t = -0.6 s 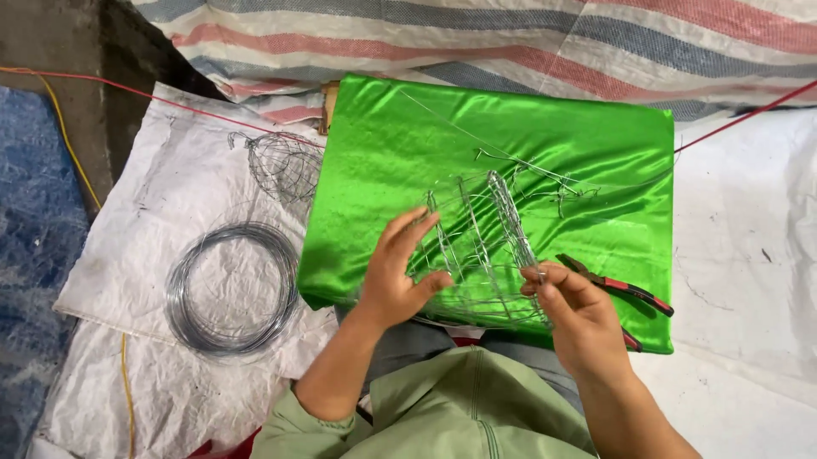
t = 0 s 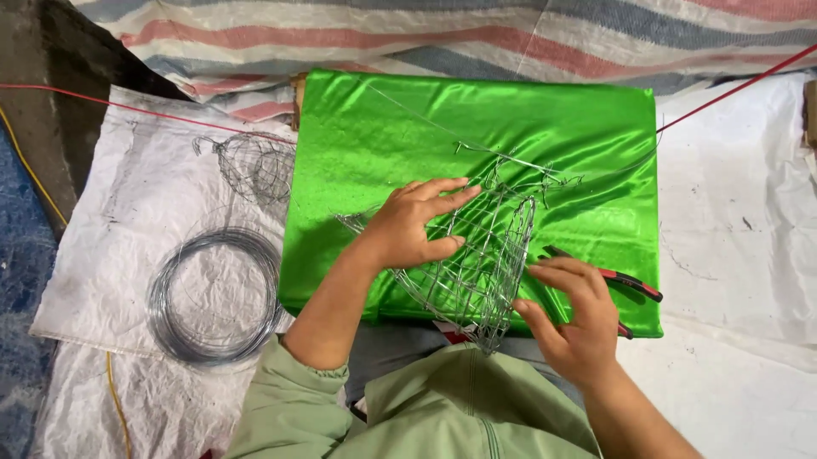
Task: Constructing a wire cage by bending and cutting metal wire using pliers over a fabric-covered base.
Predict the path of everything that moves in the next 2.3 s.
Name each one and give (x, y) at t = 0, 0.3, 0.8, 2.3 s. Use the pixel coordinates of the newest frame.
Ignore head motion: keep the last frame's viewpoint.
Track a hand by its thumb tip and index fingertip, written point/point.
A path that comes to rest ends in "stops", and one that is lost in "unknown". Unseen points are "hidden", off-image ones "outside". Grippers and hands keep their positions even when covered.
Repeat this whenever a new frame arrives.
partly built wire cage: (462, 261) (460, 260) (466, 244) (475, 249)
left hand: (453, 244)/(476, 190) (462, 242)/(490, 190) (475, 216)/(493, 174) (453, 230)/(447, 235)
right hand: (516, 302)/(536, 271) (531, 265)/(523, 257) (532, 248)/(519, 241) (547, 277)/(536, 269)

